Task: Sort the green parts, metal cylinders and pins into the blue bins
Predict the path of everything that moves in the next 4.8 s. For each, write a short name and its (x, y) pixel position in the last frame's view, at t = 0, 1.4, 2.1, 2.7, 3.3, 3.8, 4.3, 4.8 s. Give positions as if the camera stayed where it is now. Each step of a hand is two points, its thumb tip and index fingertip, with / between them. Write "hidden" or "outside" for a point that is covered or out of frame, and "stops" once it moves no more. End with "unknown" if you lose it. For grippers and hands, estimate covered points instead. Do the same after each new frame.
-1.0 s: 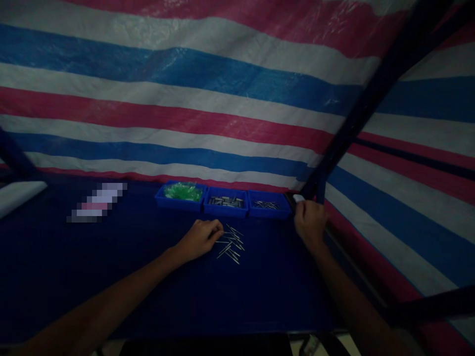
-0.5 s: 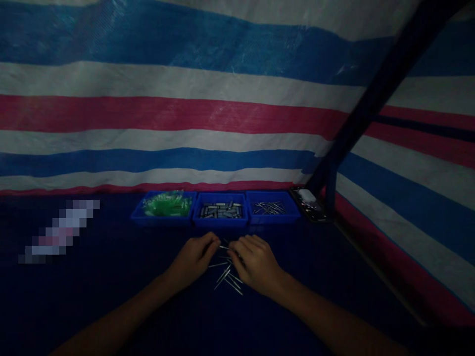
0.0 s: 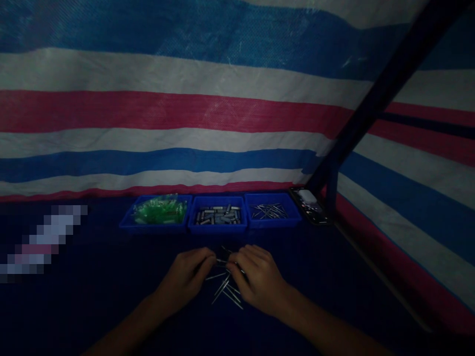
left hand: (215, 258)/(215, 268) (220, 266)/(222, 274) (220, 266)/(223, 273) (222, 277)/(224, 273) (220, 286)/(222, 281) (209, 274)/(213, 278) (207, 260)/(211, 257) (209, 285)/(211, 285)

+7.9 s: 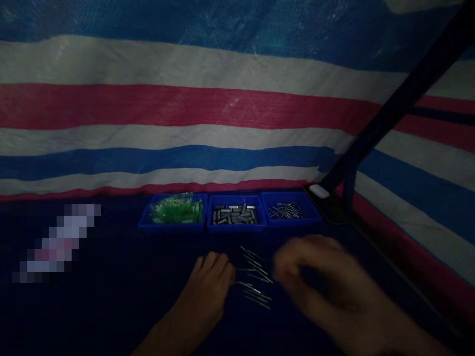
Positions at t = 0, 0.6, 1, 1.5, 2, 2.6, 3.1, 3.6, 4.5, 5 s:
thin metal pin: hidden hidden hidden hidden (225, 263) (235, 271) hidden hidden hidden hidden
thin metal pin: hidden hidden hidden hidden hidden hidden (245, 284) (240, 264) hidden hidden
left hand: (225, 276)/(232, 280) (228, 277)/(235, 267) (232, 271)/(234, 277) (230, 263)/(230, 256) (220, 265)/(220, 267) (231, 260)/(228, 280) (235, 282)/(238, 283) (229, 263)/(232, 270) (232, 270)/(235, 275) (231, 263)/(232, 261)
right hand: (271, 283)/(261, 285) (247, 260)/(242, 254) (238, 278)/(235, 267) (238, 277)/(235, 273) (298, 209)/(300, 202) (246, 275)/(244, 271) (298, 209)/(304, 199) (244, 272)/(237, 260) (250, 267)/(245, 260) (247, 279)/(248, 279)

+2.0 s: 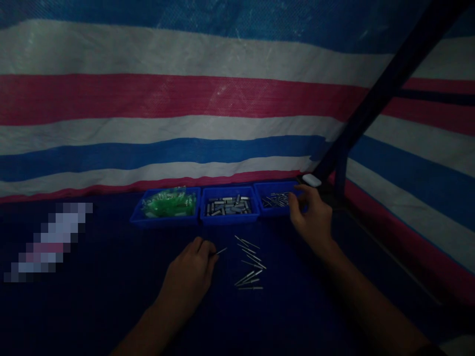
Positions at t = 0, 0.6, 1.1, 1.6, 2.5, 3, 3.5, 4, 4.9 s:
thin metal pin: (220, 252) (229, 258) hidden hidden hidden hidden hidden hidden hidden
thin metal pin: hidden hidden (240, 271) (233, 252) hidden hidden hidden hidden hidden
thin metal pin: hidden hidden hidden hidden (234, 259) (231, 262) (277, 203) hidden hidden
left hand: (215, 254)/(215, 256) (224, 249)/(223, 268) (230, 269)/(233, 270) (223, 252)/(227, 258) (226, 258)/(230, 263) (224, 251)/(226, 250) (232, 243)/(233, 243) (229, 241)/(231, 248) (226, 246)/(228, 248)
right hand: (289, 196)/(291, 189) (239, 261)/(237, 258) (289, 196)/(295, 186) (237, 259)/(231, 248) (242, 253)/(238, 247) (239, 265)/(241, 266) (277, 209)/(276, 202) (243, 247)/(242, 247) (245, 243)/(241, 237)

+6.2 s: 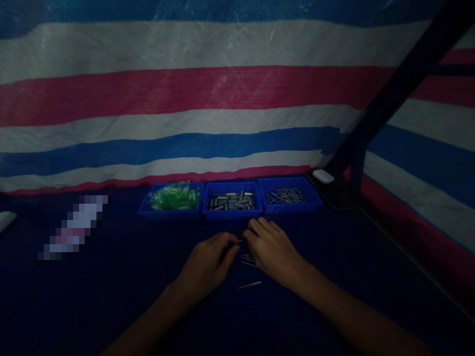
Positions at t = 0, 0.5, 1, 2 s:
right hand: (251, 241)/(247, 239) (244, 241)/(234, 243) (255, 226)/(255, 229) (242, 248)/(239, 241)

